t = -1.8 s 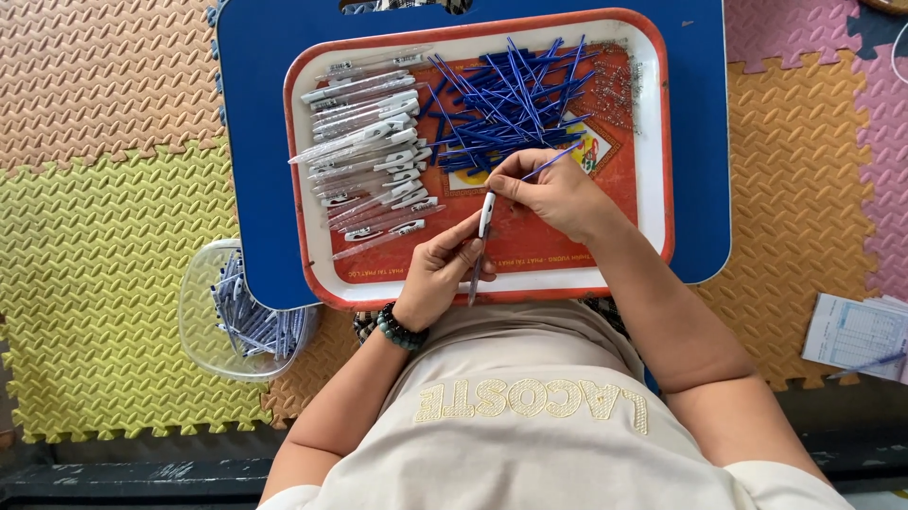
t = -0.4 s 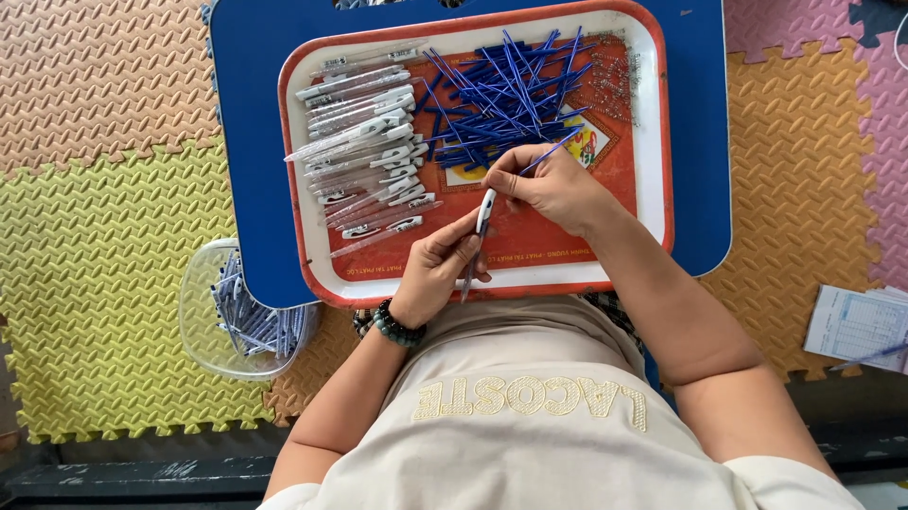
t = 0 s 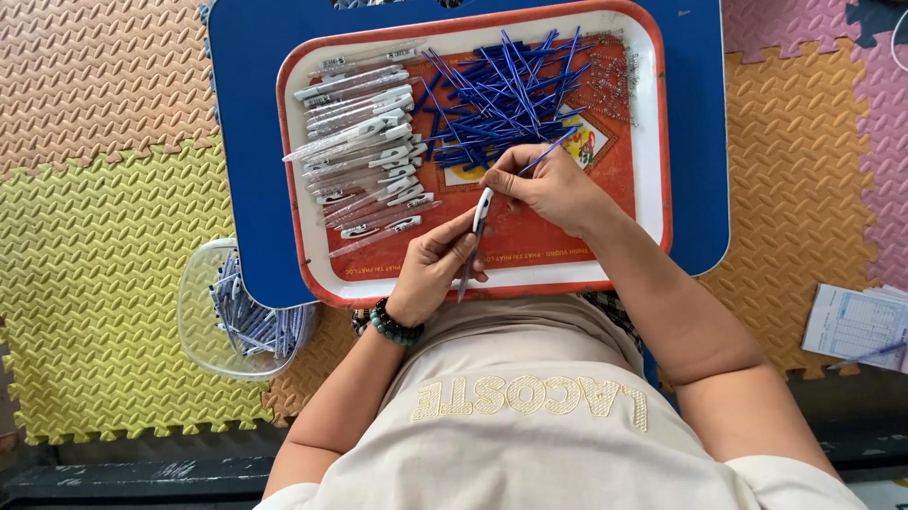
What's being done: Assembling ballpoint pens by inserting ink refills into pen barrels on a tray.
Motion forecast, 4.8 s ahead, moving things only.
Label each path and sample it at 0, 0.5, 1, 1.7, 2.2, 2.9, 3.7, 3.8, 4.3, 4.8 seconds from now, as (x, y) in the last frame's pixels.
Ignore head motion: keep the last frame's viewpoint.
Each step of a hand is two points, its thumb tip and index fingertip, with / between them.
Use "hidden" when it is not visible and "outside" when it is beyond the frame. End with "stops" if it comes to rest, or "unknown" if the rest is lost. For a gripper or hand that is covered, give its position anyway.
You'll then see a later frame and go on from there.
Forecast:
clear pen barrel with white clip: (474, 242) (478, 247) (468, 269) (458, 269) (448, 288) (341, 219) (368, 229) stops
clear pen barrel with white clip: hidden hidden hidden hidden hidden hidden hidden hidden (126, 281) (424, 224)
blue ink refill: (536, 162) (601, 103) (621, 87) hidden hidden hidden hidden hidden hidden hidden
blue ink refill: hidden (523, 158) (519, 155) (464, 174) (496, 153) (684, 61) (694, 62) (695, 62) (692, 67) (534, 166)
left hand: (469, 236)/(474, 207) (479, 248)/(488, 214) (469, 268)/(480, 215) (455, 269)/(462, 199) (460, 261)/(456, 201) (338, 195)/(329, 172) (276, 296)/(267, 299) (278, 298)/(269, 301) (157, 289)/(143, 284) (418, 231)/(416, 198)
right hand: (482, 178)/(488, 185) (544, 107)/(543, 119) (559, 85)/(543, 87) (500, 120)/(533, 62) (499, 156)/(494, 154) (655, 77)/(664, 79) (663, 71)/(672, 75) (664, 72)/(673, 76) (629, 92)/(653, 78) (497, 187)/(503, 179)

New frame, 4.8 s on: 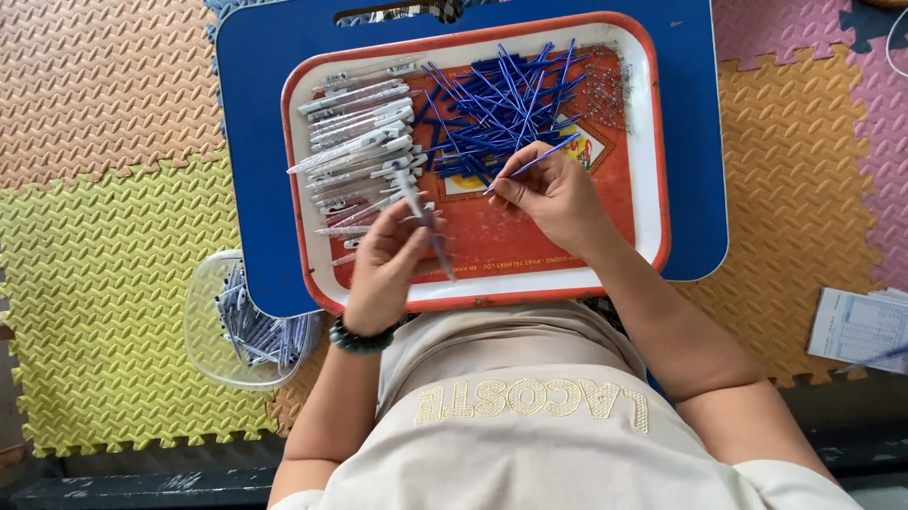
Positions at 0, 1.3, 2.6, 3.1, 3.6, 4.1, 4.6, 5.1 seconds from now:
clear pen barrel with white clip: (424, 224) (469, 228) (463, 255) (452, 288) (373, 222) hidden hidden hidden
blue ink refill: (532, 164) (503, 238) (540, 190) (580, 159) stops
blue ink refill: hidden hidden hidden (478, 205) (580, 199) (727, 129) (681, 162) (584, 169)
left hand: (419, 230)/(416, 198) (468, 234)/(457, 194) (455, 245)/(461, 208) (449, 267)/(465, 242) (372, 241)/(370, 198) (344, 212)/(356, 194) (232, 295)/(227, 279) (263, 297)/(269, 298)
right hand: (495, 186)/(502, 178) (470, 222)/(474, 220) (498, 172)/(487, 186) (484, 208)/(472, 215) (537, 191)/(530, 199) (697, 92)/(678, 96) (630, 158)/(629, 132) (558, 176)/(562, 164)

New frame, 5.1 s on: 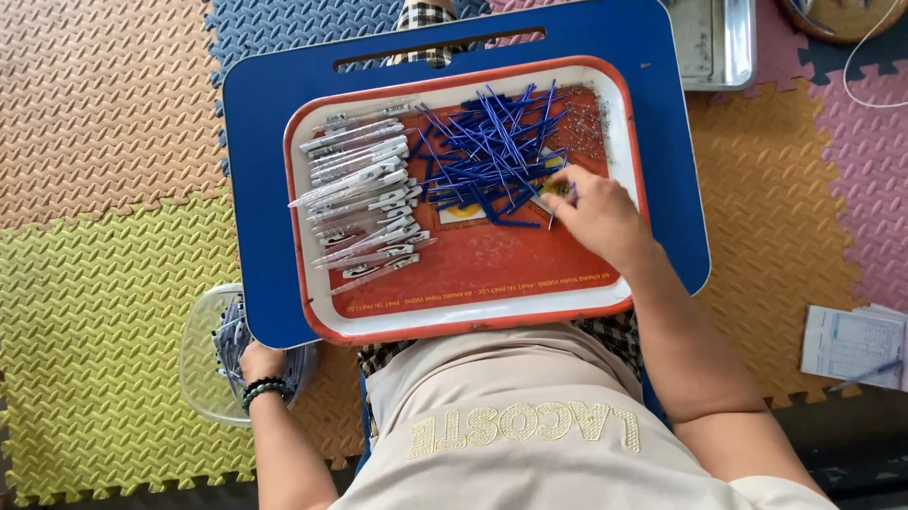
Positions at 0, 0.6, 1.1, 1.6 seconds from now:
clear pen barrel with white clip: hidden (350, 268) (480, 265) (479, 263)
blue ink refill: (570, 193) (547, 179) (522, 217) (521, 229)
left hand: (272, 330)/(278, 331) (344, 271)/(340, 245) (477, 266)/(475, 233) (479, 270)/(475, 233)
right hand: (547, 200)/(550, 189) (523, 196)/(528, 190) (485, 237)/(489, 229) (485, 249)/(489, 239)

